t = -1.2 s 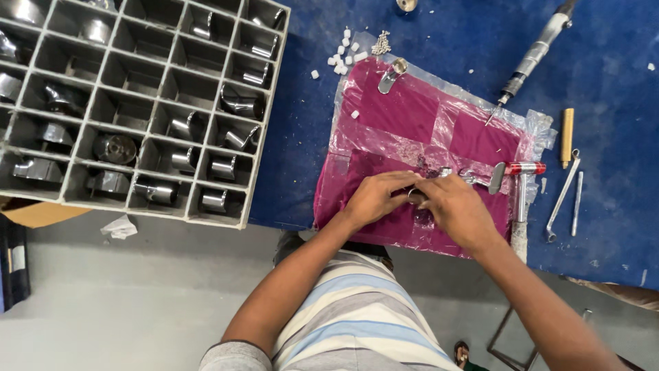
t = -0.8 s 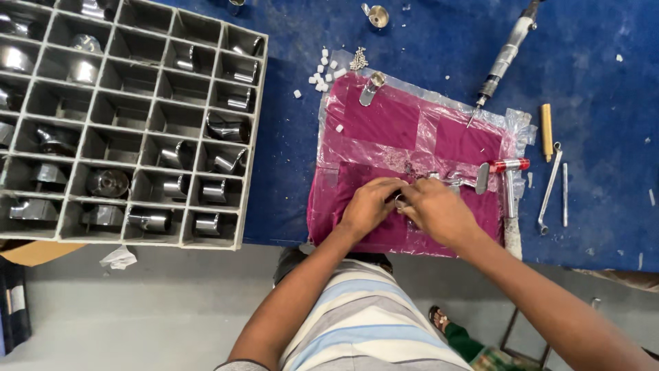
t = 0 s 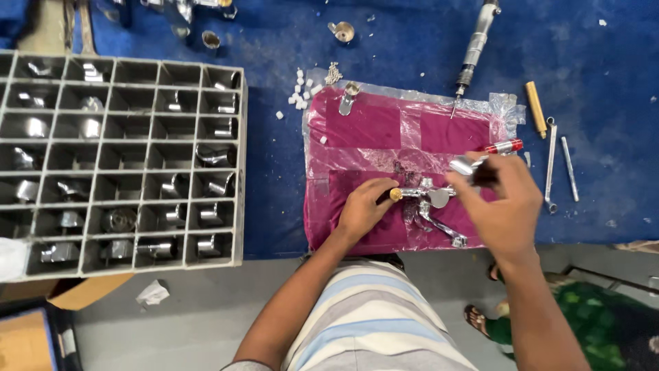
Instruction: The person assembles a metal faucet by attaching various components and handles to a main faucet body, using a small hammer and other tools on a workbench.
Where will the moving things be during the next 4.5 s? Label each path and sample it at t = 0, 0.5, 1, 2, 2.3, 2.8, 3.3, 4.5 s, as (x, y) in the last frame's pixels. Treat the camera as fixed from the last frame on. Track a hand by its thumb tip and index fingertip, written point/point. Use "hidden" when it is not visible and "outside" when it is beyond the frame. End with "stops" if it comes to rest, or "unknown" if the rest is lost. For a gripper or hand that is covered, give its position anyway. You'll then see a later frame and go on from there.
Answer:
chrome faucet body: (435, 199) (462, 199) (482, 180) (479, 196) (479, 196) (441, 197) (431, 193) (436, 196)
chrome faucet handle cap: (465, 167) (489, 157) (464, 131) (445, 140) stops
chrome lever faucet handle: (349, 98) (349, 98) (349, 98) (383, 117) (420, 219) (413, 218) (387, 195) (381, 196)
small red-headed hammer: (505, 150) (505, 150) (505, 150) (505, 150) (505, 150) (505, 150) (505, 150) (495, 187)
left hand: (394, 199)/(394, 182) (397, 211)/(397, 187) (402, 200)/(398, 182) (395, 118)/(382, 112) (415, 211)/(400, 223) (385, 214)/(384, 198) stops
right hand: (447, 181)/(464, 163) (478, 162)/(481, 160) (456, 131)/(458, 125) (492, 209)/(506, 185) (420, 238)/(433, 204) (404, 229)/(413, 206) (385, 214)/(396, 193) (493, 210)/(498, 206)

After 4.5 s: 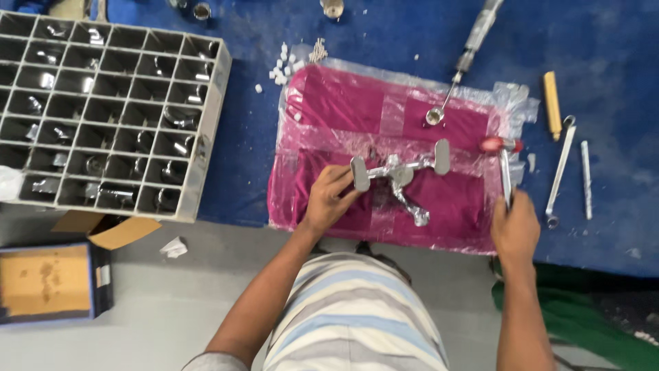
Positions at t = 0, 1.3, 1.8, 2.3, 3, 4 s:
chrome faucet body: (398, 173) (388, 169) (409, 182) (395, 180) (409, 172) (409, 172)
chrome lever faucet handle: (359, 173) (358, 163) (365, 181) (356, 167) (372, 161) (372, 161)
small red-headed hammer: (506, 180) (370, 217) (525, 177) (509, 175) stops
left hand: (362, 193)/(362, 172) (353, 190)/(352, 168) (364, 208)/(354, 171) (360, 188)/(344, 159) (321, 202)/(325, 164) (350, 176)/(351, 159)
right hand: (500, 207)/(508, 204) (374, 241)/(386, 246) (512, 191)/(526, 179) (446, 195)/(446, 160) (584, 228)/(620, 178) (557, 217)/(578, 175)

